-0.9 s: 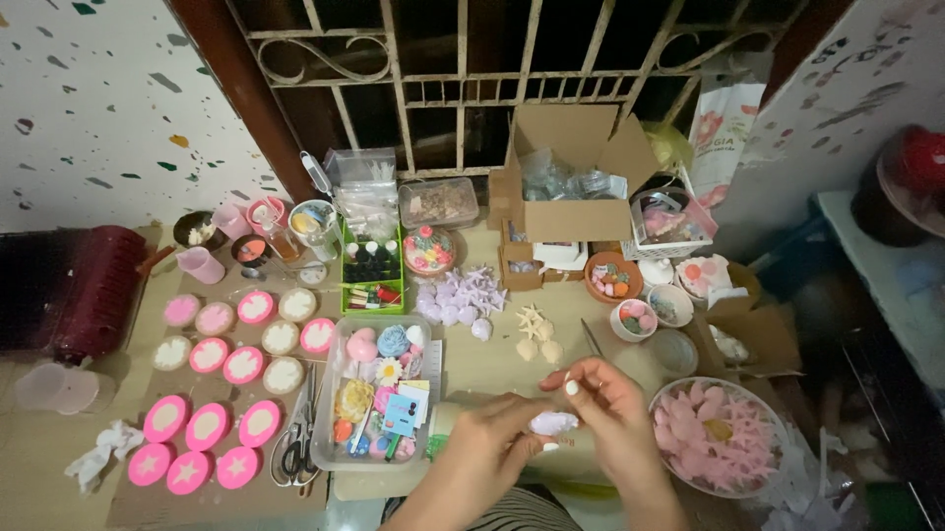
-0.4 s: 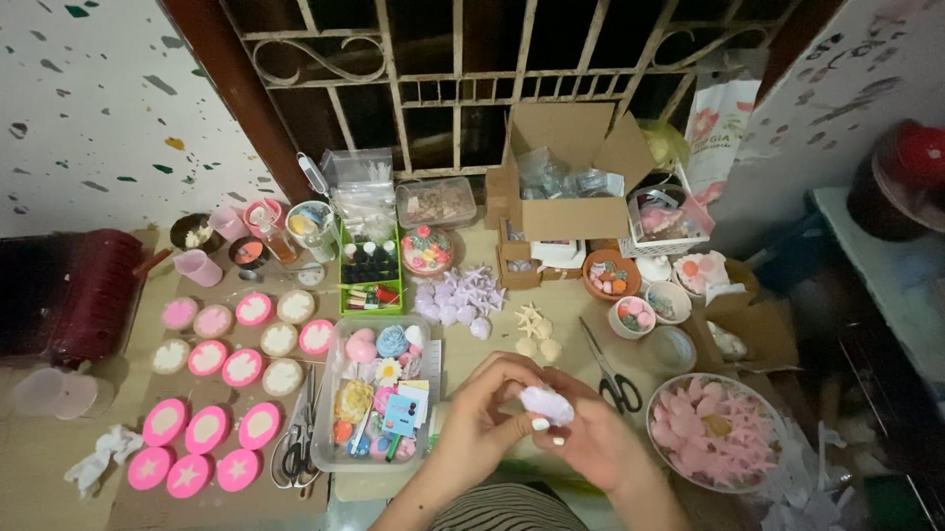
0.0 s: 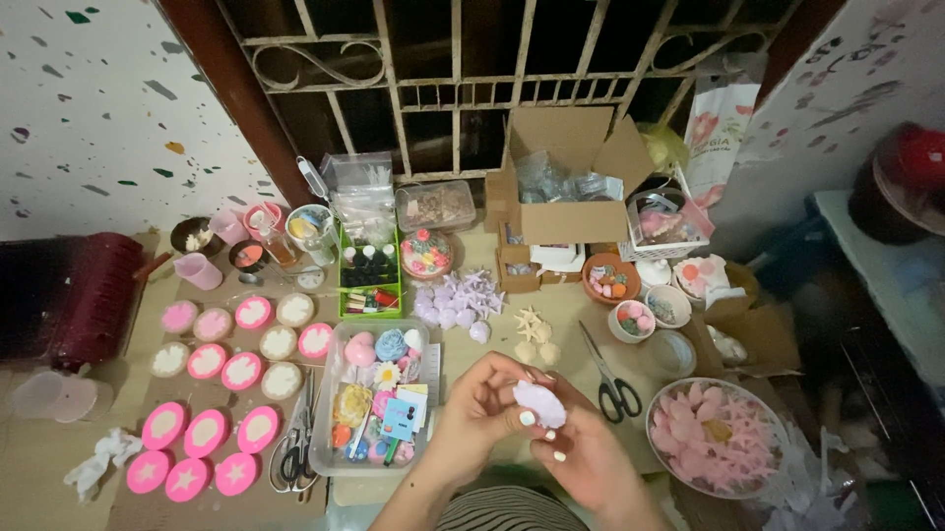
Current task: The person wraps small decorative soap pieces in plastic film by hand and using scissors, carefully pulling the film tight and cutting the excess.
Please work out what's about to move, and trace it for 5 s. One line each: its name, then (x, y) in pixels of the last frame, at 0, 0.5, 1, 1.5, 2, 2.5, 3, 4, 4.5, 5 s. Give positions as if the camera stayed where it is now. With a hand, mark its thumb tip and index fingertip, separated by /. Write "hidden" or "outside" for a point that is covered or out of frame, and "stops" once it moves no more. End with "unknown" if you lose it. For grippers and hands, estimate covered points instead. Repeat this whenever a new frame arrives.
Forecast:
lavender shell-shaped soap: (539, 403) (530, 368) (505, 392) (447, 319) (462, 333) stops
roll of plastic film with green print: (520, 454) (520, 454) (520, 454) (520, 454) (520, 454) (492, 378) (442, 364) (436, 403) (440, 407) (448, 381)
left hand: (532, 410)/(526, 382) (529, 378)/(518, 345) (505, 402)/(497, 389) (384, 441)/(384, 434) (420, 432)/(418, 421) (424, 433)/(424, 418) (429, 402)/(426, 387) (506, 386)/(508, 378) (502, 371)/(505, 366) (506, 368)/(506, 366)
right hand: (556, 403)/(543, 380) (570, 385)/(567, 351) (521, 402)/(516, 385) (465, 333)/(461, 327) (565, 349)/(570, 348) (608, 438)/(629, 426) (516, 412)/(516, 401) (610, 387)/(620, 390) (607, 388)/(619, 402) (609, 400)/(630, 396)

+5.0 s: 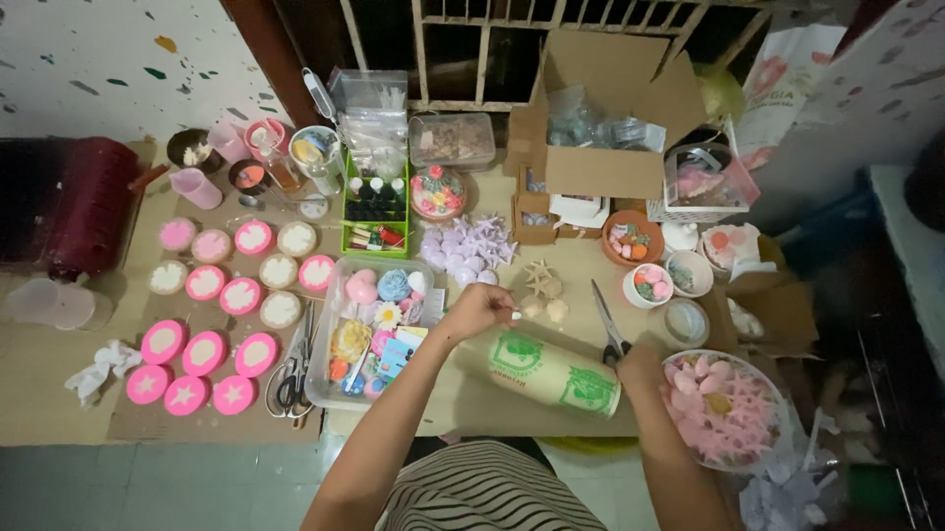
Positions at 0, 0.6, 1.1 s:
black-handled scissors: (611, 333) (609, 363) (574, 364)
right hand: (609, 357)/(630, 355) (628, 383)/(633, 349) (598, 390)/(601, 361)

